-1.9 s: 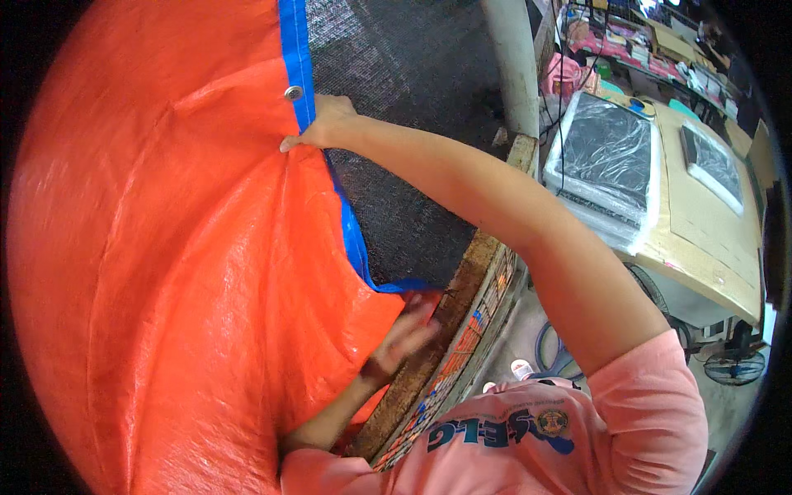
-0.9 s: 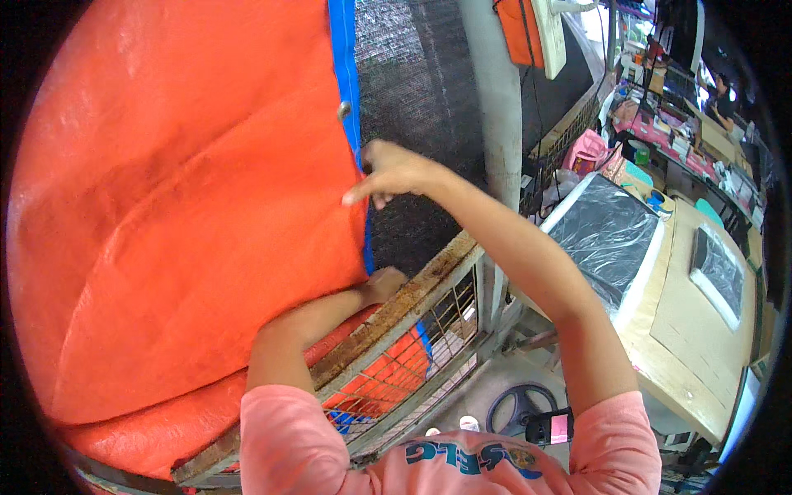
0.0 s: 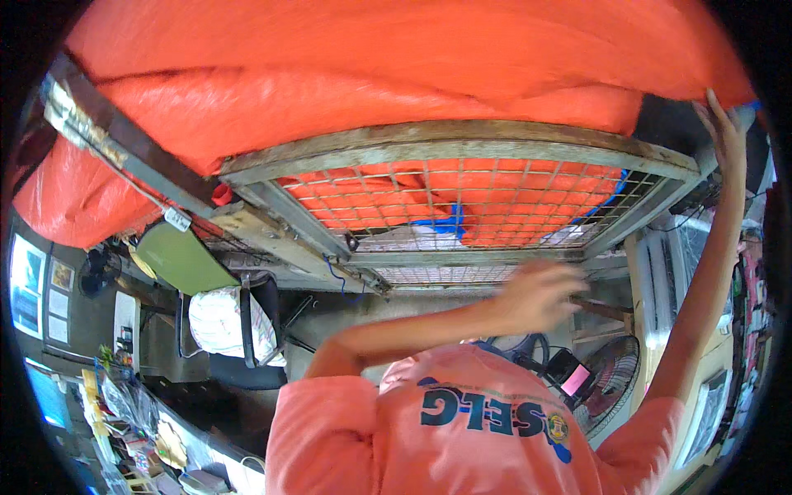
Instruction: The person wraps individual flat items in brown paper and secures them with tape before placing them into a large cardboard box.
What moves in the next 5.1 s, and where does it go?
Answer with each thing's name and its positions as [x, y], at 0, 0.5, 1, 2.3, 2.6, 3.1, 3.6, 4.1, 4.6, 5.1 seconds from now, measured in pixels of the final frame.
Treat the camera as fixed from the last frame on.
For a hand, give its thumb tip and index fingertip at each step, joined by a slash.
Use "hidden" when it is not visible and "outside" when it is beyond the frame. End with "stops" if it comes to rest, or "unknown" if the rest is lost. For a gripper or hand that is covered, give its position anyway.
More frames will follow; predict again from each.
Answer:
orange tarp with blue edge: [396, 68] [303, 87] stops
metal wire-mesh gate: [458, 217] [472, 221] [454, 226] [443, 228] [443, 223] [451, 220] [441, 224] [400, 236] [392, 237] [390, 235]
left hand: [570, 312]/[581, 286] [362, 237]/[360, 235] [339, 239]/[349, 247] [376, 236]/[381, 247] [377, 242]/[378, 252] [388, 229]/[392, 237] [388, 270]/[379, 271] [310, 238]/[302, 235] stops
right hand: [713, 94]/[706, 89] [617, 277]/[616, 275] [445, 240]/[457, 222] [431, 275]/[428, 242] [425, 265]/[422, 225] [422, 258]/[428, 237] [456, 320]/[450, 294] [340, 315]/[342, 301] [394, 340]/[395, 328] [412, 352]/[413, 341]

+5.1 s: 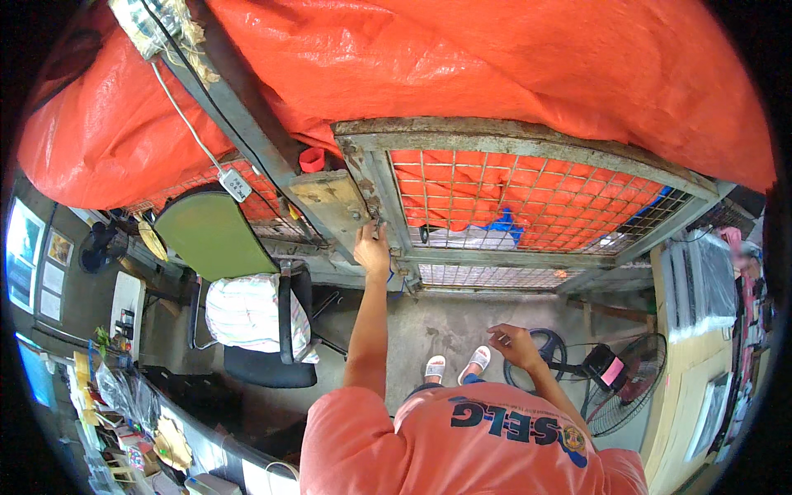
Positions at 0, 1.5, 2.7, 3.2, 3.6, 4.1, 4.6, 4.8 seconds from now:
left hand: [383, 226]/[373, 222] [330, 232]/[337, 232] [358, 229]/[355, 225] [347, 218]/[348, 215] [355, 217]/[354, 210] [553, 421]/[533, 438] outside unknown
right hand: [490, 343]/[490, 332] [491, 383]/[494, 372] [523, 400]/[527, 392] [521, 400]/[525, 392] [515, 404]/[520, 396] [540, 462]/[568, 452] outside outside

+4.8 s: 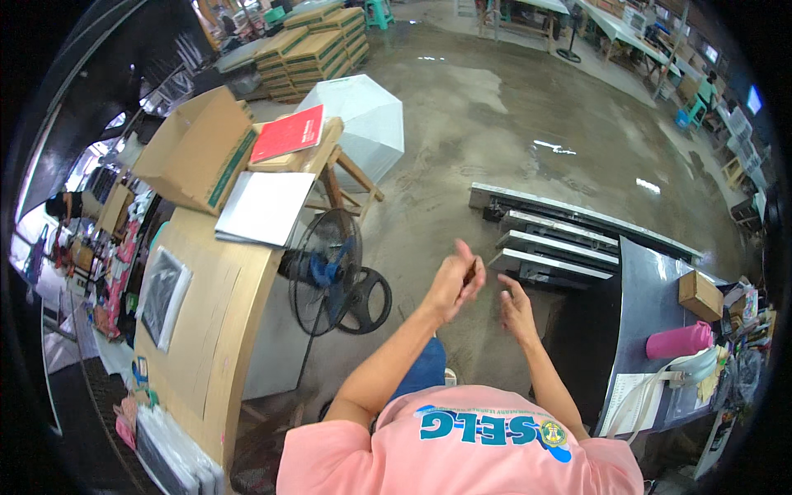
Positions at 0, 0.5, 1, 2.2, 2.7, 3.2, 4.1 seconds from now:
left hand: [464, 258]/[484, 266] [406, 164]/[409, 171] [408, 103]/[406, 107] [394, 81]/[395, 88] [366, 64]/[368, 70] [268, 81]/[267, 87] [211, 149]/[215, 154]
right hand: [498, 295]/[496, 287] [471, 173]/[482, 184] [463, 120]/[468, 125] [405, 36]/[406, 38] [314, 34]/[312, 38] [257, 66]/[256, 71] [175, 154]/[176, 158]

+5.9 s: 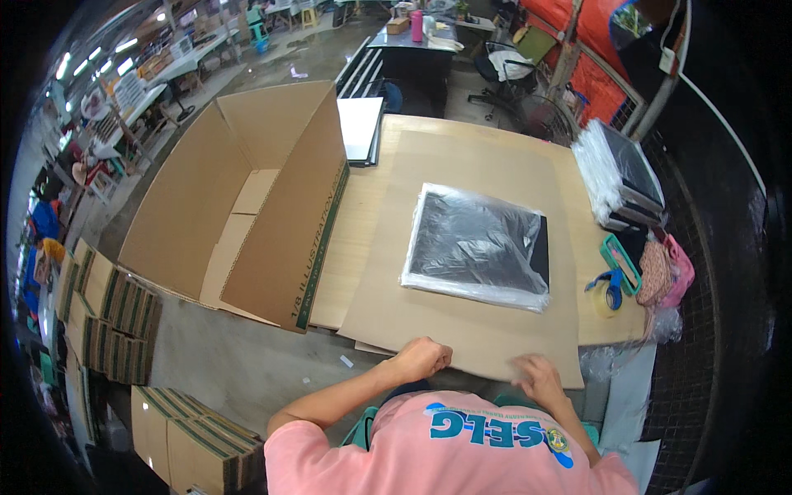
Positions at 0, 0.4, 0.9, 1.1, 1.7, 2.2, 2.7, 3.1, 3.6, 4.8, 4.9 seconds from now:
plastic-wrapped pack of black boards: [478, 245] [481, 245] [481, 243] [486, 209] [486, 209] [486, 209] [486, 209] [486, 209] hidden hidden hidden
brown wrapping paper sheet: [464, 272] [468, 257] [468, 257] [474, 249] [493, 253] [476, 249] [472, 248] [469, 242] [484, 220] stops
left hand: [442, 370]/[443, 362] [417, 264]/[410, 261] [422, 270]/[406, 259] [421, 353]/[437, 325] [439, 208]/[440, 195] [502, 302]/[502, 275] [500, 300]/[497, 276] [500, 300]/[496, 273] [492, 274]/[478, 254] [487, 258]/[480, 244] [488, 259]/[481, 245]
right hand: [512, 386]/[516, 364] [560, 278]/[551, 284] [558, 279]/[549, 286] [567, 305]/[573, 298] [547, 241]/[549, 239] [516, 241]/[522, 235] [488, 167]/[492, 157] [486, 164]/[487, 158] [489, 247]/[486, 238] [496, 246]/[496, 246] [496, 247]/[495, 248]

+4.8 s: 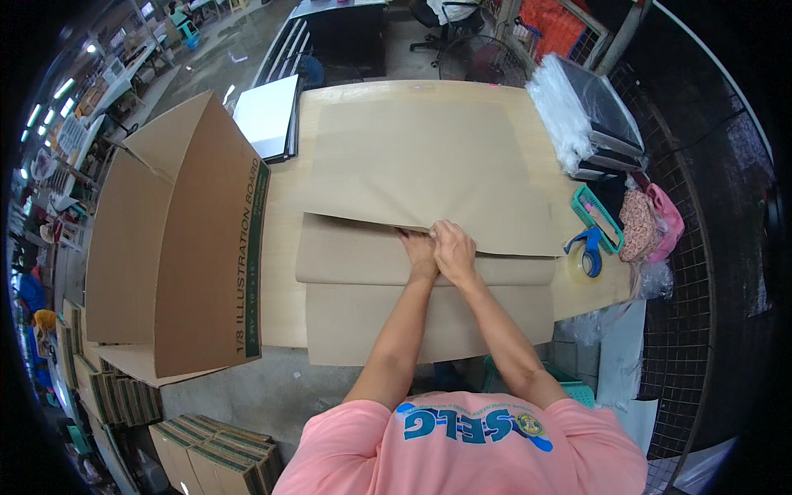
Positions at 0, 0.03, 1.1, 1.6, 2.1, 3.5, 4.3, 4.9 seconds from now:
brown wrapping paper sheet: [427, 198] [423, 200] [422, 207] [423, 212] [423, 214] [439, 233] [429, 216] [427, 215]
left hand: [437, 237]/[427, 221] [438, 237]/[428, 222] [426, 261]/[397, 240] [350, 227]/[340, 211] [433, 268]/[415, 238] [364, 286]/[372, 259] [364, 292]/[374, 264] [372, 280]/[375, 253]
right hand: [437, 232]/[437, 232] [437, 233]/[437, 233] [433, 240]/[435, 243] [435, 255]/[434, 248] [442, 236]/[443, 238] [501, 311]/[501, 277] [369, 190]/[367, 159] [567, 254]/[594, 245]

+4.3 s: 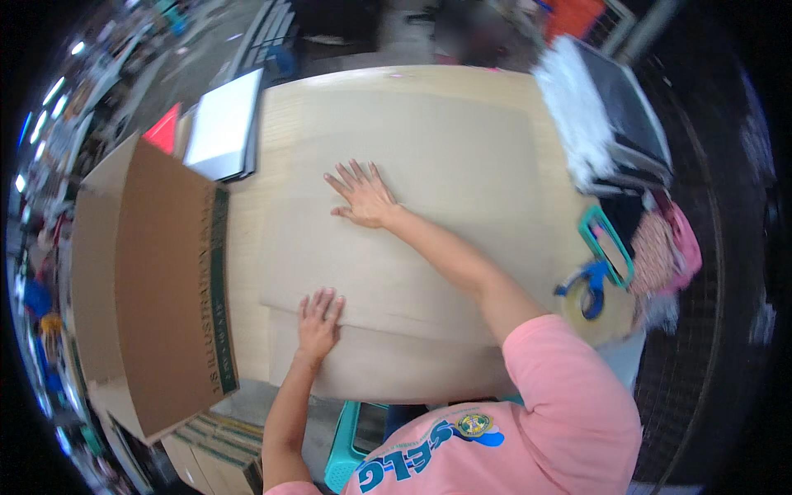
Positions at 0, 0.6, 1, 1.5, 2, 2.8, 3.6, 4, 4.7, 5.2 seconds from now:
brown wrapping paper sheet: [402, 241] [400, 239] [407, 243] [392, 252] [419, 230] [398, 243] [393, 235] [399, 234] [394, 265] [397, 255]
blue tape dispenser: [585, 291] [588, 283] [599, 316] [346, 315] [375, 310] [378, 326] [363, 334] [345, 319] [516, 344] [576, 303]
left hand: [334, 324]/[340, 299] [341, 311]/[341, 285] [349, 311]/[345, 284] [348, 316]/[321, 276] [342, 313]/[308, 276] [345, 314]/[316, 281] [308, 270]/[311, 271] [291, 272]/[274, 263] [419, 303]/[414, 273] [409, 299]/[406, 270]
right hand: [331, 214]/[327, 175] [566, 277]/[598, 268] [592, 320]/[614, 288] [377, 320]/[353, 292] [376, 326]/[375, 307] [406, 328]/[387, 305] [393, 332]/[370, 305] [370, 324]/[355, 297] [517, 350]/[513, 327] [568, 336]/[575, 299]

